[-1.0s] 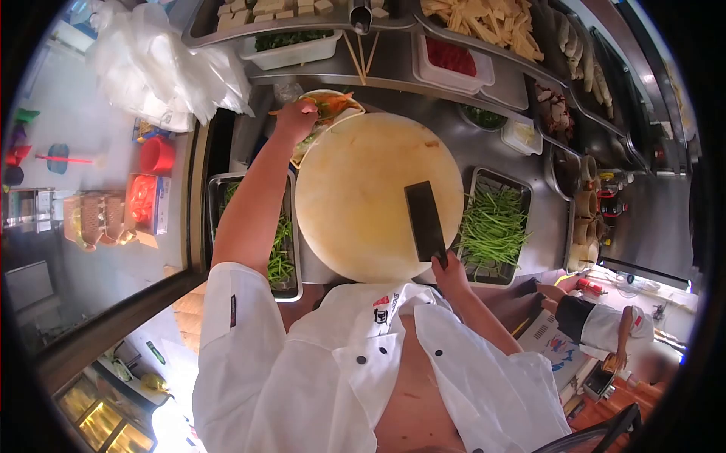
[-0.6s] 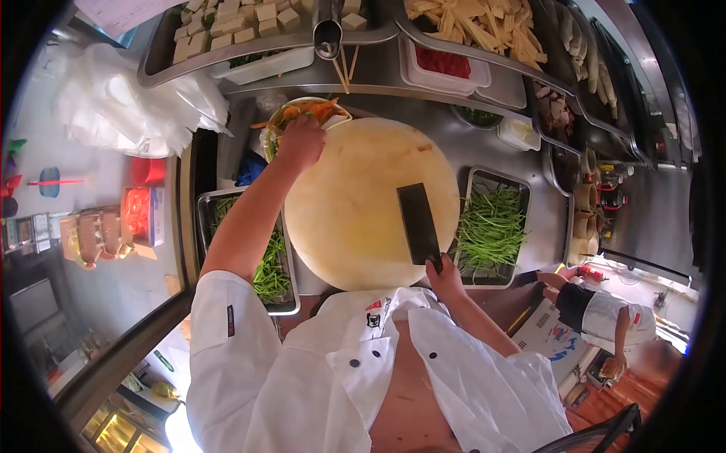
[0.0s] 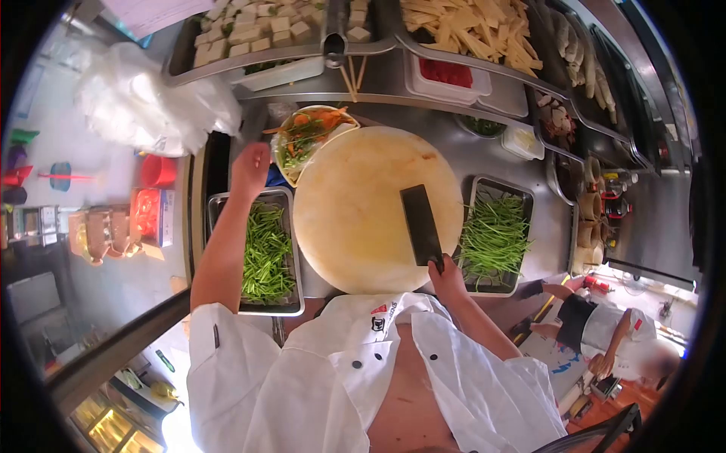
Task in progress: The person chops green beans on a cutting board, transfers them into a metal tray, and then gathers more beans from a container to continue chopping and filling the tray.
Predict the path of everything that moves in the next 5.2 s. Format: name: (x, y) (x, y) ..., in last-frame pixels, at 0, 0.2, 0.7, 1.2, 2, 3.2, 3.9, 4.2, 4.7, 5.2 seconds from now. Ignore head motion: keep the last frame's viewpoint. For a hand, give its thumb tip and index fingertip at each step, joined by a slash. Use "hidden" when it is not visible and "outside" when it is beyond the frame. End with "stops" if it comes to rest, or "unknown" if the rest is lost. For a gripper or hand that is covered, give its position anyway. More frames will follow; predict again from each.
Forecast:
cleaver with wooden handle: (423, 231) (412, 227) (384, 210) (462, 233) stops
metal tray of chopped green beans: (259, 253) (259, 253) (264, 246) (275, 293) (363, 306) (547, 295) (546, 253) stops
left hand: (267, 151)/(268, 151) (251, 237)/(251, 236) (260, 304)/(264, 303) (286, 349)/(288, 347) (355, 380)/(357, 375) (392, 320)/(388, 316) (495, 275)/(499, 257) (494, 258)/(512, 222) (498, 261)/(515, 236) (505, 259)/(509, 255)
right hand: (431, 264)/(438, 262) (427, 261)/(435, 255) (412, 242)/(414, 225) (420, 299)/(419, 285) (460, 321)/(458, 317) (540, 328)/(539, 320) (549, 306)/(545, 304) (511, 338)/(508, 337) (515, 301)/(513, 299) (524, 271)/(524, 267)

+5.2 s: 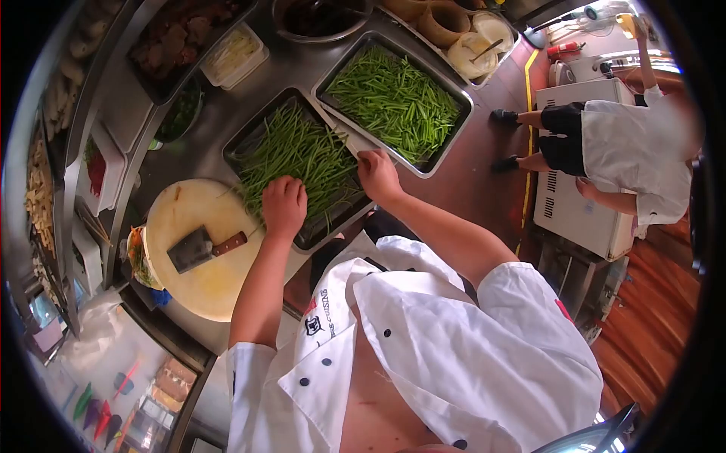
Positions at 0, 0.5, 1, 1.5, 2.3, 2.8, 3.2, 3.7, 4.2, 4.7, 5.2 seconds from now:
metal tray of long green beans: (299, 168) (299, 168) (299, 168) (299, 168) (299, 168) (299, 168) (310, 177) (319, 187) (324, 199) (349, 238) (301, 300)
left hand: (303, 190)/(300, 184) (290, 179)/(287, 174) (291, 136)/(291, 129) (256, 153)/(247, 148) (282, 135)/(270, 127) (305, 177)/(275, 133) (310, 195)/(286, 142) (243, 209)/(227, 193) (228, 232)/(223, 218) (286, 301)/(278, 292) (309, 374)/(305, 365)
right hand: (362, 162)/(362, 155) (346, 171)/(346, 162) (390, 207)/(391, 194) (402, 226)/(401, 215) (399, 223)/(399, 215) (373, 219)/(373, 219) (356, 214)/(352, 222) (372, 226)/(369, 228) (391, 246)/(386, 245) (424, 278)/(418, 277) (375, 325)/(374, 327)

